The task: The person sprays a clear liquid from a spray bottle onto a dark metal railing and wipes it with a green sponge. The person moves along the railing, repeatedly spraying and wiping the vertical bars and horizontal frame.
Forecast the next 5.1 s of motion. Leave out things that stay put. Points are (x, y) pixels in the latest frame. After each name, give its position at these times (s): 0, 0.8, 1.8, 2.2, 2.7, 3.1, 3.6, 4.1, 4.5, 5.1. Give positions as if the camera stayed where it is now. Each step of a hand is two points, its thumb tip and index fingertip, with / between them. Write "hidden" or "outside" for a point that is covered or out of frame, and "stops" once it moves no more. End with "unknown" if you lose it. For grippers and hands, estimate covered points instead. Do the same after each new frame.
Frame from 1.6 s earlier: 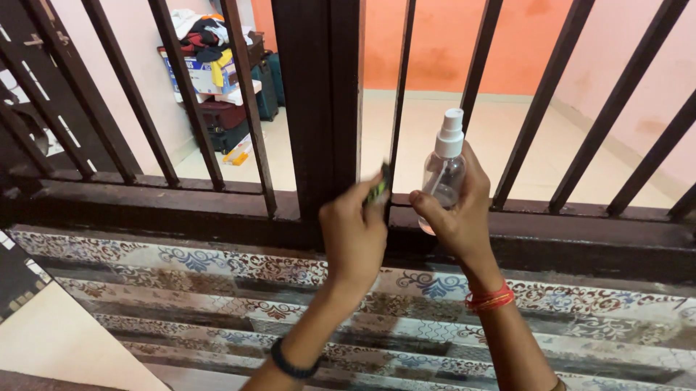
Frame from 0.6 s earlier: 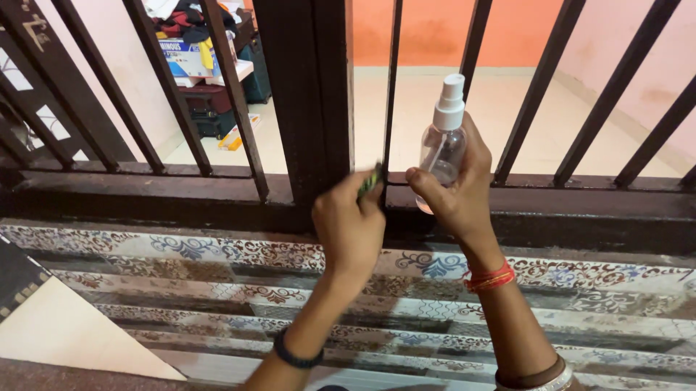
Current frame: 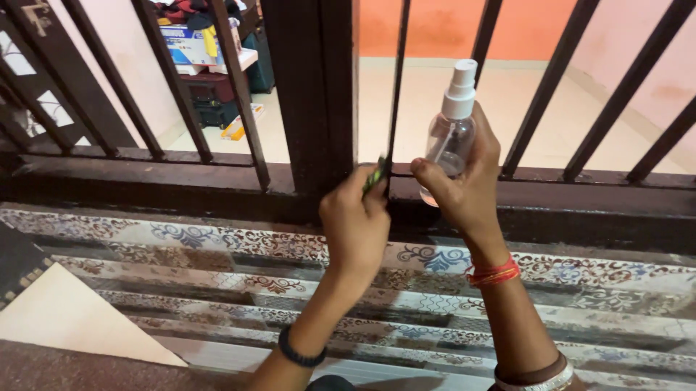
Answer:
clear spray bottle with white nozzle: (451, 134) (444, 135) (449, 138) (446, 136) (439, 140) (474, 125) (482, 118) (465, 109) (439, 106) (439, 104)
green sponge scrub pad: (376, 176) (368, 184) (374, 148) (373, 152) (372, 187) (369, 182) (373, 174) (376, 186) (379, 163) (374, 198)
left hand: (368, 189)/(378, 164) (365, 190)/(375, 164) (372, 167)/(376, 143) (372, 170)/(378, 148) (369, 199)/(378, 172) (371, 191)/(377, 169) (374, 184)/(374, 159) (374, 199)/(378, 173) (378, 179)/(382, 154) (375, 203)/(380, 178)
right hand: (411, 158)/(436, 125) (412, 159)/(434, 120) (410, 159)/(437, 126) (412, 158)/(435, 127) (409, 161)/(434, 131) (434, 128)/(475, 88) (426, 127)/(480, 69) (422, 107)/(473, 69) (403, 123)/(438, 84) (410, 142)/(421, 104)

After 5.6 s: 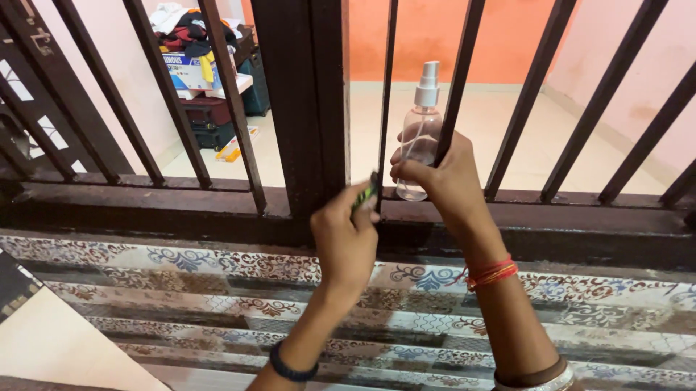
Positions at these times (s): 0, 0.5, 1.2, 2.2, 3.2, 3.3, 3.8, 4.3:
green sponge scrub pad: (368, 191) (364, 179) (366, 159) (371, 166) (365, 170) (368, 120) (371, 72) (373, 47)
left hand: (364, 202)/(369, 178) (364, 197)/(370, 174) (364, 177)/(366, 152) (365, 182)/(373, 154) (364, 170)/(371, 148) (365, 126)/(374, 108) (371, 93)/(376, 72) (374, 66)/(377, 51)

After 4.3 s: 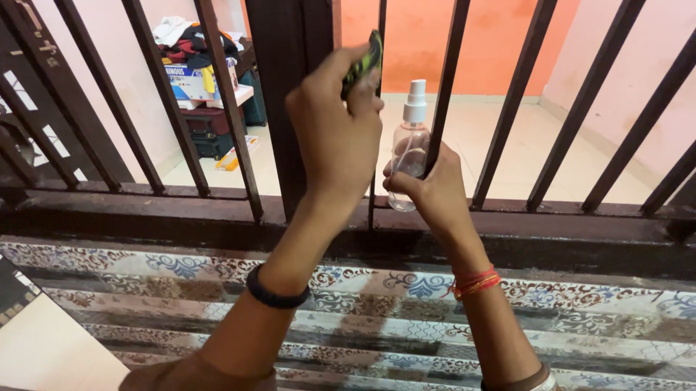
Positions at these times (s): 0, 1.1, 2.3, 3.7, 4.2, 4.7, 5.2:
green sponge scrub pad: (364, 62) (362, 117) (367, 102) (362, 206) (371, 228) (368, 235) (377, 222)
left hand: (365, 79)/(368, 66) (367, 116)/(368, 99) (367, 113)/(372, 97) (366, 215)/(367, 189) (362, 239)/(373, 219) (367, 241)/(375, 231) (376, 230)/(378, 219)

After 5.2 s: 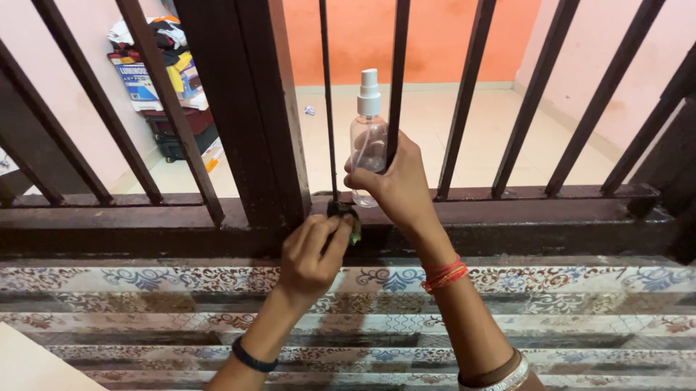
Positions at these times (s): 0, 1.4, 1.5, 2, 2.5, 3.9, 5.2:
clear spray bottle with white nozzle: (368, 138) (372, 138) (373, 140) (373, 140) (373, 117) (408, 113) (425, 110)
green sponge scrub pad: (345, 220) (330, 185) (332, 185) (336, 188) (347, 203) (337, 171) (340, 178)
left hand: (345, 229)/(346, 218) (323, 204)/(336, 182) (328, 203)/(340, 182) (339, 189)/(340, 175) (349, 208)/(351, 197) (337, 174)/(339, 161) (338, 177)/(341, 159)
right hand: (351, 177)/(362, 149) (356, 175)/(365, 146) (356, 177)/(365, 149) (354, 171)/(364, 149) (340, 146)/(374, 104) (432, 100)/(395, 108) (382, 125)/(430, 101)

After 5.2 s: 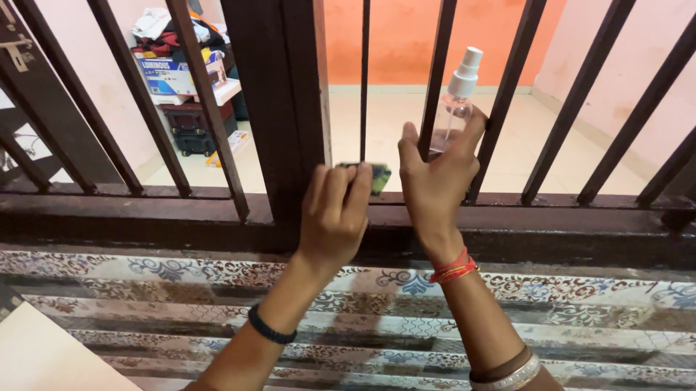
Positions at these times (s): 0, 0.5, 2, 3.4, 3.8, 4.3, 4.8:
clear spray bottle with white nozzle: (454, 112) (457, 114) (454, 128) (446, 138) (446, 140) (448, 136) (445, 134)
green sponge scrub pad: (364, 177) (366, 179) (368, 112) (365, 74) (366, 92) (369, 41) (365, 82)
left hand: (362, 176)/(367, 159) (358, 180)/(366, 165) (367, 122)/(363, 102) (356, 74)/(361, 62) (352, 90)/(364, 73) (342, 58)/(364, 33) (358, 85)/(362, 74)
right hand: (409, 125)/(460, 103) (415, 132)/(470, 104) (411, 143)/(470, 112) (405, 150)/(463, 117) stops

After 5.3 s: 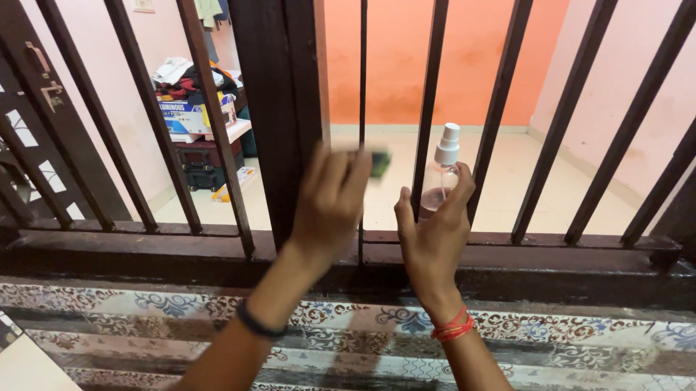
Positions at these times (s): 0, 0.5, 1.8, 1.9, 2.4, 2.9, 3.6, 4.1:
green sponge scrub pad: (367, 163) (363, 214) (356, 270) (354, 264) (350, 253) (355, 230) (358, 236) (363, 195)
left hand: (362, 166)/(366, 145) (363, 212)/(368, 196) (364, 268)/(361, 258) (363, 267)/(359, 258) (349, 255)/(353, 245) (348, 234)/(353, 223) (355, 236)/(361, 221) (354, 200)/(360, 186)

